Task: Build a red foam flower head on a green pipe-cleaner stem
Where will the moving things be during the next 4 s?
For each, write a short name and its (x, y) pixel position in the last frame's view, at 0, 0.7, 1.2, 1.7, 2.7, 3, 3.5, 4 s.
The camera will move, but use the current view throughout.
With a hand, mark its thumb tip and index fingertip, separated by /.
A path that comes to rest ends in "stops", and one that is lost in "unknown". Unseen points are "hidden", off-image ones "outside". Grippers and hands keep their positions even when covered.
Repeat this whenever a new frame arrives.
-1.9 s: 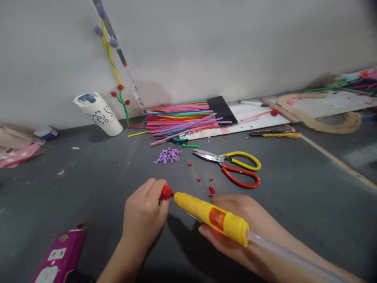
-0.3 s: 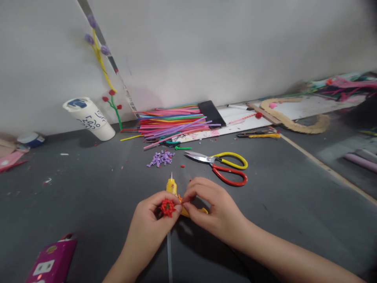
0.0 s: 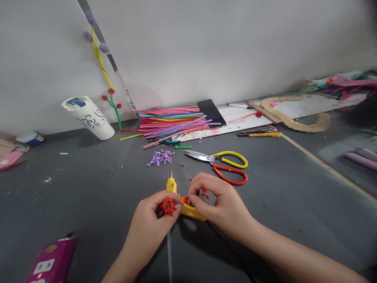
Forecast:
red foam flower on green stem: (168, 206) (177, 208) (177, 209) (174, 207) (179, 216) (179, 216) (176, 213) (155, 196)
left hand: (177, 205)/(182, 209) (174, 208)/(183, 208) (172, 209)/(183, 209) (172, 211)/(183, 209) (181, 219)/(186, 227) (179, 221)/(181, 227) (176, 216)/(185, 221) (164, 195)/(166, 198)
right hand: (194, 193)/(194, 203) (191, 205)/(187, 213) (187, 205)/(182, 212) (192, 211)/(182, 210) (190, 209)/(183, 213) (192, 212)/(183, 216) (204, 191)/(207, 196) (235, 146)/(241, 132)

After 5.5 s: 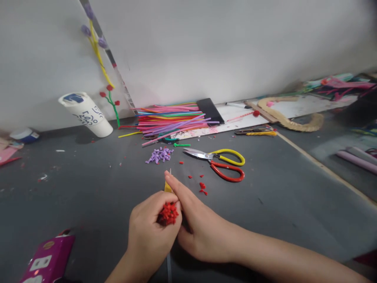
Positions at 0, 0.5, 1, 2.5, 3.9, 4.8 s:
red foam flower on green stem: (169, 213) (160, 203) (174, 207) (172, 205) (184, 208) (182, 196)
left hand: (171, 204)/(179, 209) (169, 195)/(171, 201) (167, 212)/(180, 211) (168, 209)/(179, 206) (186, 214)/(185, 200) (180, 203)/(180, 193)
right hand: (185, 231)/(166, 177) (191, 185)/(180, 167) (186, 209)/(181, 210) (189, 209)/(180, 208) (195, 206)/(183, 202) (193, 197)/(190, 201)

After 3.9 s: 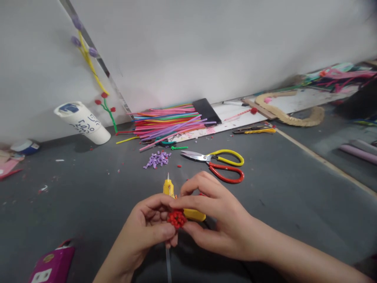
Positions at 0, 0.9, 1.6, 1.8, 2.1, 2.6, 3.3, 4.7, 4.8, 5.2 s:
red foam flower on green stem: (177, 219) (177, 204) (177, 204) (178, 204) (177, 204) (174, 204) (177, 204) (174, 209) stops
left hand: (177, 227)/(179, 209) (176, 211)/(175, 201) (172, 210)/(176, 201) (172, 209)/(176, 200) (172, 209)/(175, 201) (175, 210)/(171, 202) (173, 209)/(176, 202) (184, 216)/(175, 206) stops
right hand: (188, 216)/(175, 213) (186, 205)/(185, 209) (187, 203)/(184, 208) (188, 203)/(184, 209) (186, 203)/(184, 210) (187, 204)/(185, 208) (189, 201)/(185, 210) (192, 219)/(179, 212) stops

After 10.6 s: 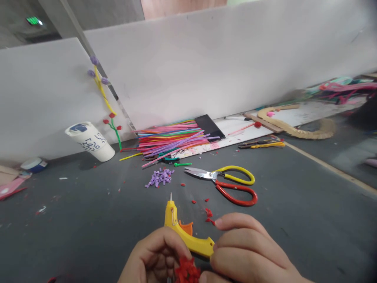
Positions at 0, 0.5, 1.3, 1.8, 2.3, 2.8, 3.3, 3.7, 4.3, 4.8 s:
red foam flower on green stem: (187, 272) (169, 231) (178, 243) (160, 246) (175, 251) (184, 259) (188, 262) (189, 261) (190, 257) (191, 256)
right hand: (209, 275)/outside (199, 228)/(189, 235) (176, 270)/(183, 256) (185, 239)/(195, 255) (199, 259)/(196, 263) (202, 281)/outside (202, 267)/(195, 266) (203, 266)/(198, 265) (202, 263)/(198, 261) (200, 264)/(203, 270)

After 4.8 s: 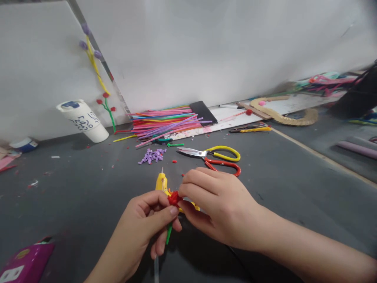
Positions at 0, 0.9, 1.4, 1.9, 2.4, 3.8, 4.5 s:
red foam flower on green stem: (174, 199) (169, 211) (161, 200) (158, 200) (164, 201) (173, 193) (170, 202)
left hand: (183, 205)/(176, 217) (172, 211)/(174, 214) (169, 204)/(166, 212) (167, 207)/(162, 186) (165, 219)/(162, 184) (177, 204)/(168, 191) (172, 200)/(177, 197)
right hand: (181, 200)/(184, 208) (173, 222)/(163, 201) (168, 217)/(167, 210) (172, 211)/(171, 215) (168, 207)/(169, 213) (175, 200)/(166, 193) (173, 210)/(161, 205)

